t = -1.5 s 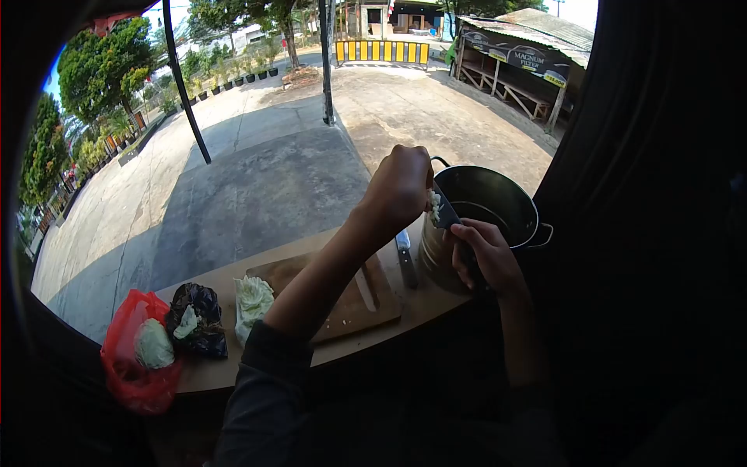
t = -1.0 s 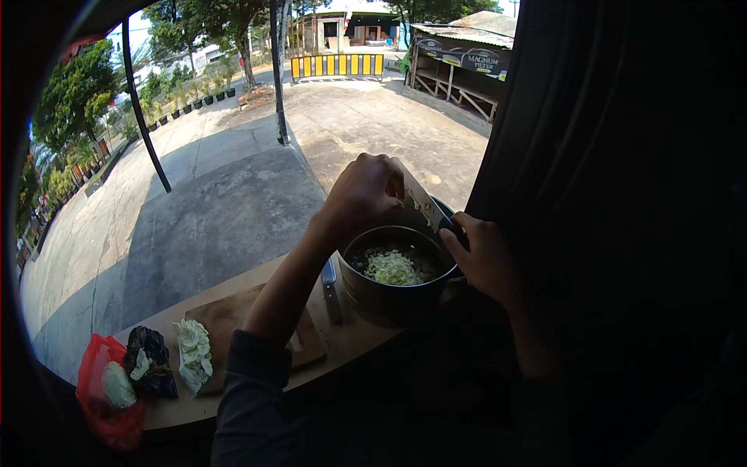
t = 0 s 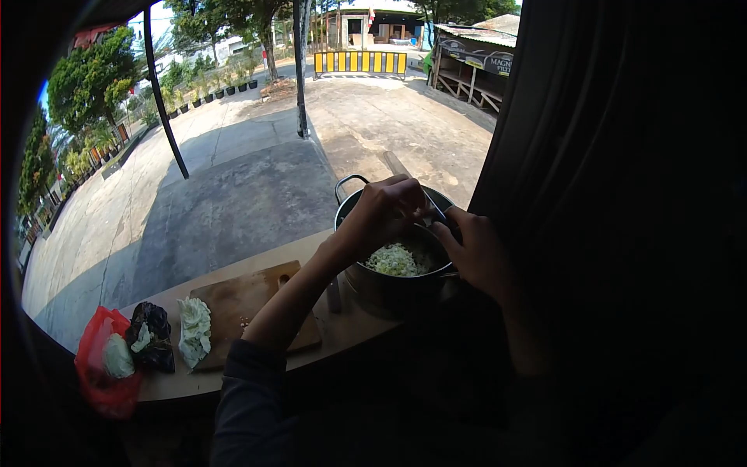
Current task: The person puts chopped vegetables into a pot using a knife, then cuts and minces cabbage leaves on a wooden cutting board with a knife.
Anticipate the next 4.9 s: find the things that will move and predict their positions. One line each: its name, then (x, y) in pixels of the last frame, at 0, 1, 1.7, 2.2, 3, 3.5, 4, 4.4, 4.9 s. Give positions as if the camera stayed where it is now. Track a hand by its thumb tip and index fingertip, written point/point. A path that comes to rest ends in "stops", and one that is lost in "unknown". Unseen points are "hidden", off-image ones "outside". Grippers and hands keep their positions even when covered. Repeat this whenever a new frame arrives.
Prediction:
large kitchen knife with black handle: (427, 202) (411, 214) (417, 228) (420, 233) (362, 227) (270, 315) (250, 307) (258, 327) (271, 335)
small pinch of cabbage crumbs: (245, 321) (245, 321) (245, 321) (245, 321) (245, 321) (245, 321) (245, 321) (243, 340) (244, 339)
left hand: (422, 216)/(424, 204) (400, 201)/(398, 196) (397, 213)/(406, 217) (404, 221)/(406, 226) (275, 267)/(277, 263) (232, 338)/(231, 329) (228, 344)/(226, 339) (209, 341)/(209, 339) (230, 339)/(227, 334)
right hand: (435, 225)/(442, 229) (430, 242)/(438, 222) (430, 249)/(432, 223) (431, 254)/(431, 228) (378, 261)/(394, 249) (295, 334)/(303, 332) (270, 310)/(282, 305) (282, 334)/(288, 322) (303, 360)/(302, 345)

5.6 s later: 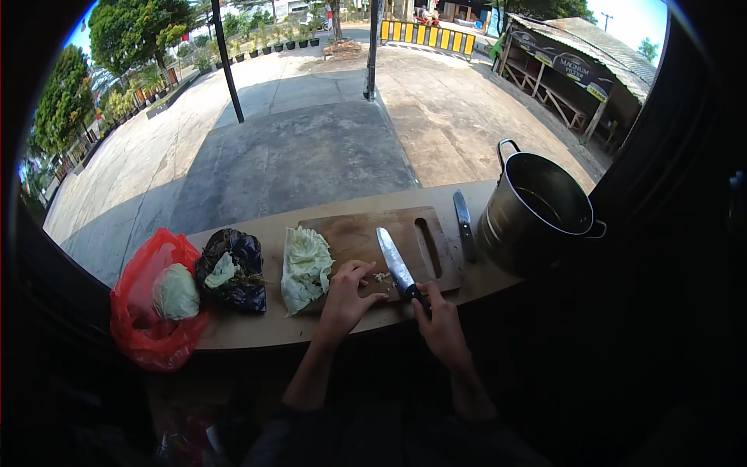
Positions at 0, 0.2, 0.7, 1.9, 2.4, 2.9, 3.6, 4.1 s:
large kitchen knife with black handle: (398, 266) (385, 263) (387, 260) (578, 180) (576, 180) (571, 179) (383, 255) (387, 256)
small pinch of cabbage crumbs: (382, 278) (380, 279) (382, 273) (563, 183) (574, 197) hidden hidden hidden
left hand: (386, 293)/(375, 264) (385, 293)/(381, 267) (381, 275)/(386, 265) (558, 184)/(556, 180) (576, 193)/(577, 190) (554, 199)/(553, 190) (329, 274)/(320, 262) (284, 269)/(285, 263)
right hand: (414, 298)/(419, 286) (406, 298)/(408, 287) (408, 294)/(407, 284) (588, 219)/(586, 204) (585, 226)/(586, 210) (575, 226)/(578, 209) (401, 289)/(401, 277) (400, 288)/(401, 278)

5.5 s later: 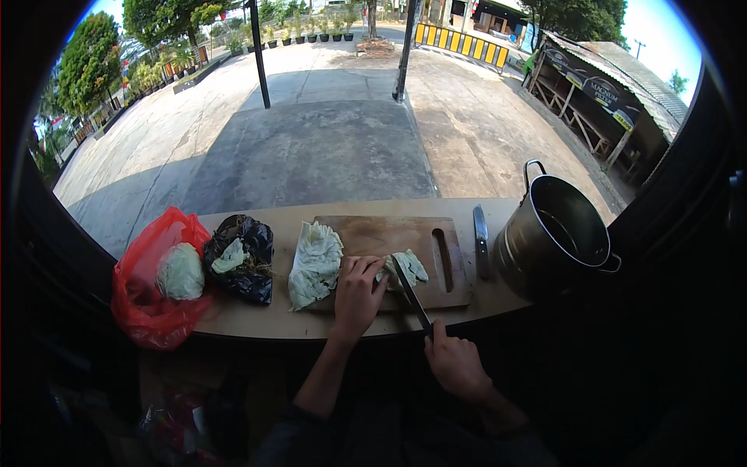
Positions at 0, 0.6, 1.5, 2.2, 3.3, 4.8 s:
large kitchen knife with black handle: (411, 294) (385, 246) (401, 275) (439, 263) (394, 282) (441, 257)
pale cabbage leaf piece: (404, 269) (404, 262) (402, 255) (402, 258) (391, 287) (399, 251)
left hand: (387, 278)/(382, 260) (385, 276)/(378, 258) (329, 245)/(319, 232) (397, 259)/(402, 246) (381, 284)/(380, 276) (400, 252)/(399, 242)
right hand: (426, 339)/(437, 334) (402, 282)/(409, 274) (419, 312)/(431, 306) (442, 300)/(445, 297) (407, 330)/(416, 323) (446, 296)/(446, 300)

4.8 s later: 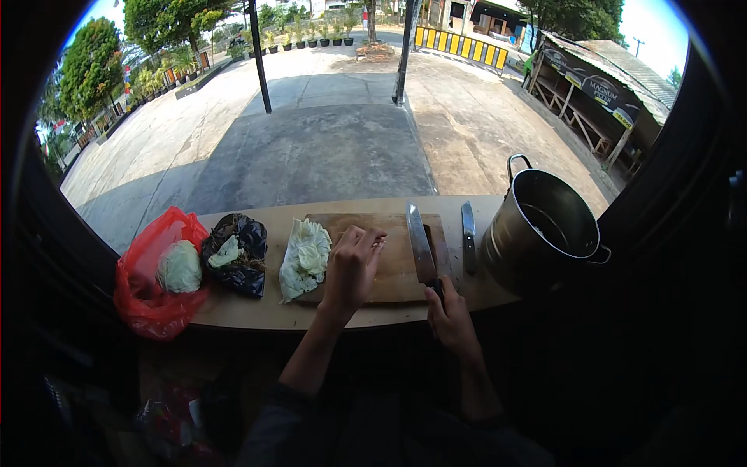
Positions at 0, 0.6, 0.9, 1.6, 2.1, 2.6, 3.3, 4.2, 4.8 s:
large kitchen knife with black handle: (423, 250) (414, 273) (407, 267) (401, 263) (398, 256) (393, 253) (394, 258) (388, 262) (383, 263)
pale cabbage leaf piece: (378, 243) (393, 278) (397, 278) (395, 279) (394, 281) (389, 282) (393, 280) (388, 284) (384, 284)
left hand: (380, 244)/(379, 235) (401, 279)/(399, 271) (399, 282)/(399, 275) (396, 284)/(397, 277) (396, 285)/(398, 276) (393, 283)/(393, 272) (391, 285)/(391, 274) (383, 286)/(385, 276) (381, 285)/(379, 278)
right hand: (428, 288)/(429, 293) (424, 306)/(434, 304) (421, 300)/(433, 300) (414, 302)/(425, 296) (413, 290)/(424, 284) (408, 294)/(418, 285) (410, 294)/(418, 287) (405, 299)/(413, 293) (400, 302)/(407, 293)

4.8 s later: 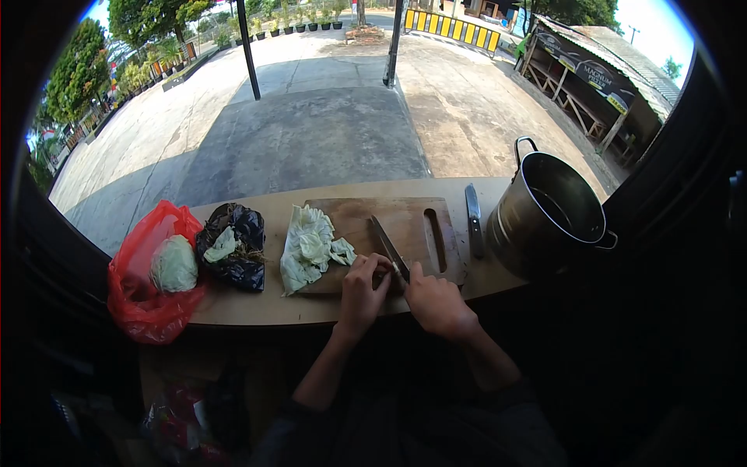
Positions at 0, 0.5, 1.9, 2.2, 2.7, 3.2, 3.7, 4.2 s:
large kitchen knife with black handle: (391, 250) (386, 245) (376, 243) (376, 246) (373, 250) (392, 247) (416, 256) (433, 258)
pale cabbage leaf piece: (392, 272) (392, 275) (396, 271) (398, 271) (404, 271) stops
left hand: (389, 273)/(387, 266) (390, 281)/(389, 269) (380, 274)/(373, 254) (378, 275)/(371, 252) (378, 276)/(370, 256) (389, 270)/(388, 262) (391, 276)/(398, 259) (404, 276)/(425, 273)
right hand: (409, 290)/(417, 280) (408, 282)/(414, 272) (396, 284)/(403, 273) (395, 286)/(404, 275) (394, 289)/(400, 283) (414, 286)/(425, 276) (436, 290)/(445, 280) (447, 298)/(455, 293)

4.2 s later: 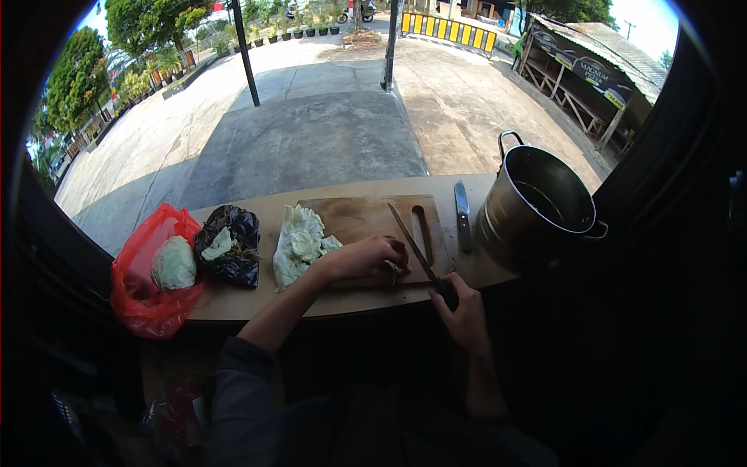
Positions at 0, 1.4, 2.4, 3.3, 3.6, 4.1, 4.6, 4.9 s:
large kitchen knife with black handle: (418, 252) (387, 241) (382, 245) (374, 242) (373, 239) (372, 249) (368, 245) (369, 242)
pale cabbage leaf piece: (393, 267) (385, 269) (379, 269) (373, 270) (372, 269) (372, 277) stops
left hand: (390, 271)/(411, 267) (377, 277)/(381, 267) (376, 270)/(373, 256) (369, 270)/(367, 259) (371, 272)/(366, 260) (370, 278)/(366, 271) (365, 274)/(359, 265) (367, 273)/(359, 266)
right hand: (432, 291)/(441, 286) (395, 279)/(408, 276) (387, 281)/(402, 279) (384, 282)/(395, 278) (389, 282)/(396, 273) (386, 291)/(394, 284) (380, 285)/(391, 278) (375, 280)/(388, 276)

